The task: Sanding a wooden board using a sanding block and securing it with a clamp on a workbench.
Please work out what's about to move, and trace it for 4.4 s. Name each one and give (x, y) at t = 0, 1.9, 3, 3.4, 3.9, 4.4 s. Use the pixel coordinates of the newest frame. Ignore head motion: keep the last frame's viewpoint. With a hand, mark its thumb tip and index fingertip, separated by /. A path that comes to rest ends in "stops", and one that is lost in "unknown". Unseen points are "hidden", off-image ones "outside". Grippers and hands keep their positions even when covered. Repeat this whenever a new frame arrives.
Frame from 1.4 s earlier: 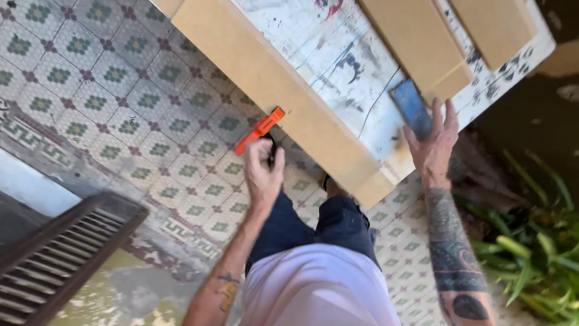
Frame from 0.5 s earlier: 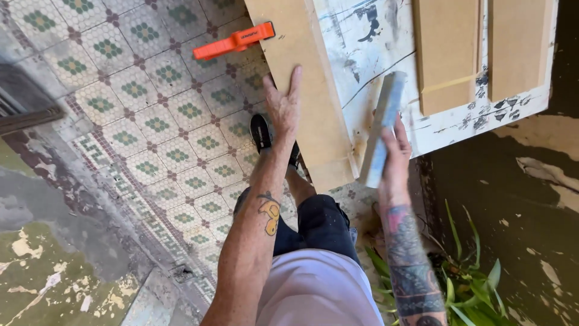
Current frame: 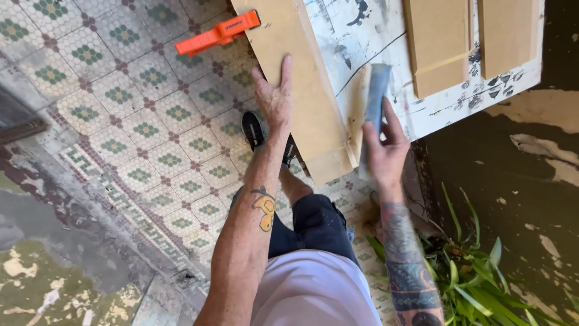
blue sanding block: (373, 118) hidden (307, 40) (335, 150) (337, 149) (333, 126)

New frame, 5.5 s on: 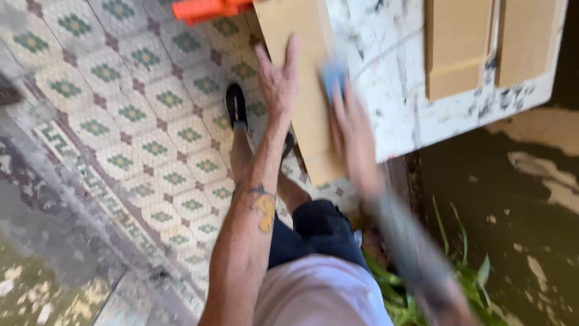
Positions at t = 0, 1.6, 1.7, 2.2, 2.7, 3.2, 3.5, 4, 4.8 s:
blue sanding block: (339, 101) hidden (325, 68) outside outside outside (330, 42) outside outside
left hand: (293, 45)/(256, 49) (294, 46)/(273, 45) (293, 44)/(270, 43) (302, 51)/(280, 58) (313, 67)/(290, 73) (311, 67)/(293, 71) (308, 70)/(289, 75) (311, 67)/(294, 74) (309, 67)/(289, 74)

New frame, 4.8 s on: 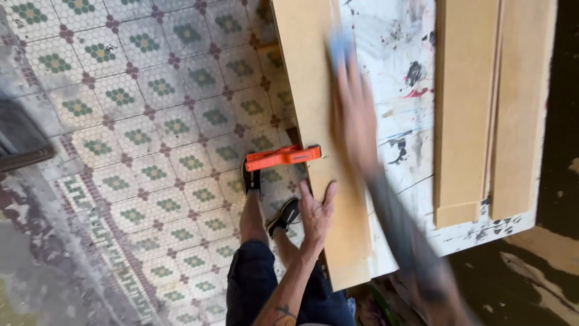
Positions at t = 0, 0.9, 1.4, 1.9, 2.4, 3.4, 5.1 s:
blue sanding block: (346, 80) (357, 187) (350, 118) (348, 96) (346, 75) (344, 102) (383, 154)
left hand: (335, 185)/(315, 181) (338, 178)/(316, 175) (336, 183)/(318, 178) (338, 182)/(319, 178) (341, 180)/(319, 178) (334, 181)/(315, 177) (365, 195)/(347, 168)
right hand: (339, 95)/(337, 57) (346, 192)/(349, 165) (348, 130)/(344, 92) outside (340, 97)/(339, 57) (340, 115)/(338, 77) (390, 158)/(396, 128)

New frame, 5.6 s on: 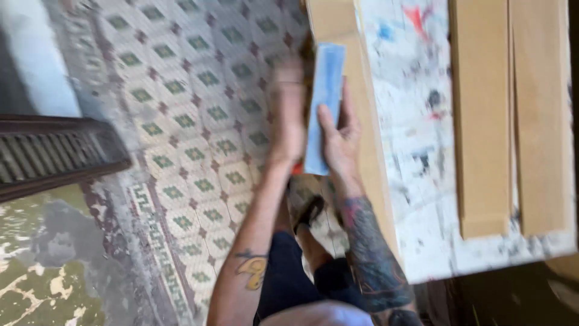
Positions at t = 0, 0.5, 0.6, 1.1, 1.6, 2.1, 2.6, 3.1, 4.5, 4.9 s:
blue sanding block: (324, 109) (393, 149) (355, 153) (369, 83) (374, 133) (376, 160) (377, 172) (377, 169) (366, 59) (377, 153)
left hand: (289, 89)/(285, 68) (304, 108)/(306, 86) (354, 109)/(351, 92) (349, 101)/(339, 74) (352, 94)/(340, 70) stops
right hand: (325, 109)/(353, 84) (386, 148)/(412, 136) (371, 146)/(399, 128) (363, 94)/(373, 69) (376, 147)/(375, 114) (374, 162)/(377, 133) (374, 169)/(377, 142) (378, 170)/(378, 139) (372, 80)/(366, 47) (377, 160)/(378, 130)

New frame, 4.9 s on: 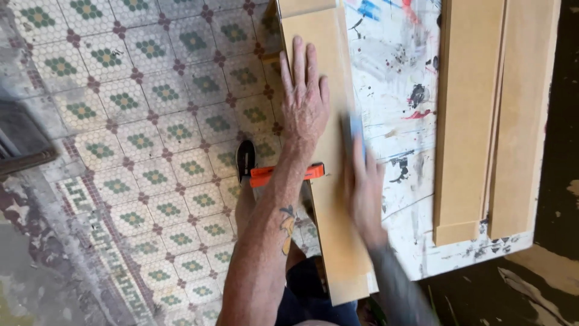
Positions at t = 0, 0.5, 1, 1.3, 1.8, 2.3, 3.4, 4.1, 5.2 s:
blue sanding block: (356, 158) (359, 190) (354, 173) (343, 33) (348, 64) (354, 124) (350, 137) hidden (338, 32)
left hand: (325, 79)/(309, 48) (324, 79)/(308, 48) (323, 80)/(307, 49) (320, 79)/(309, 49) (320, 79)/(309, 51) (323, 78)/(308, 49) (322, 79)/(308, 48) (311, 83)/(307, 48) (316, 81)/(307, 49)
right hand: (355, 166)/(358, 131) (357, 187)/(360, 159) (354, 182)/(355, 143) (348, 58)/(345, 22) (352, 100)/(347, 58) (350, 133)/(356, 96) (353, 150)/(354, 111) (352, 55)/(345, 21) (353, 55)/(345, 6)

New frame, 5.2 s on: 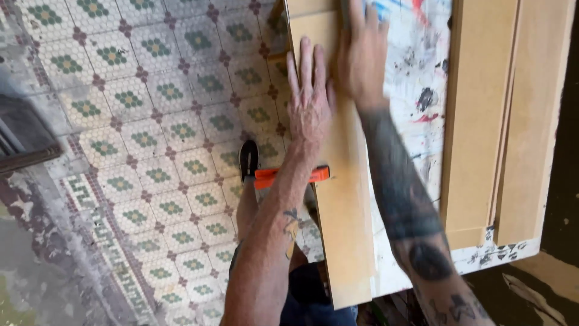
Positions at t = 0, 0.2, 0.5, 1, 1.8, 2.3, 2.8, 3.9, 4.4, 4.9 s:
blue sanding block: (349, 32) (354, 135) (356, 53) (358, 130) (352, 49) (350, 34) (352, 40) (354, 57) (359, 143) (359, 190)
left hand: (324, 81)/(316, 48) (330, 81)/(316, 51) (329, 78)/(316, 48) (329, 79)/(315, 49) (313, 87)/(315, 48) (325, 81)/(316, 49) (328, 78)/(315, 48) stops
right hand: (363, 55)/(357, 5) (358, 150)/(359, 109) (359, 92)/(357, 43) (360, 142)/(364, 105) (357, 81)/(356, 36) (353, 42)/(346, 1) (350, 66)/(355, 22) (355, 91)/(351, 45) (358, 151)/(361, 117) (355, 189)/(362, 163)

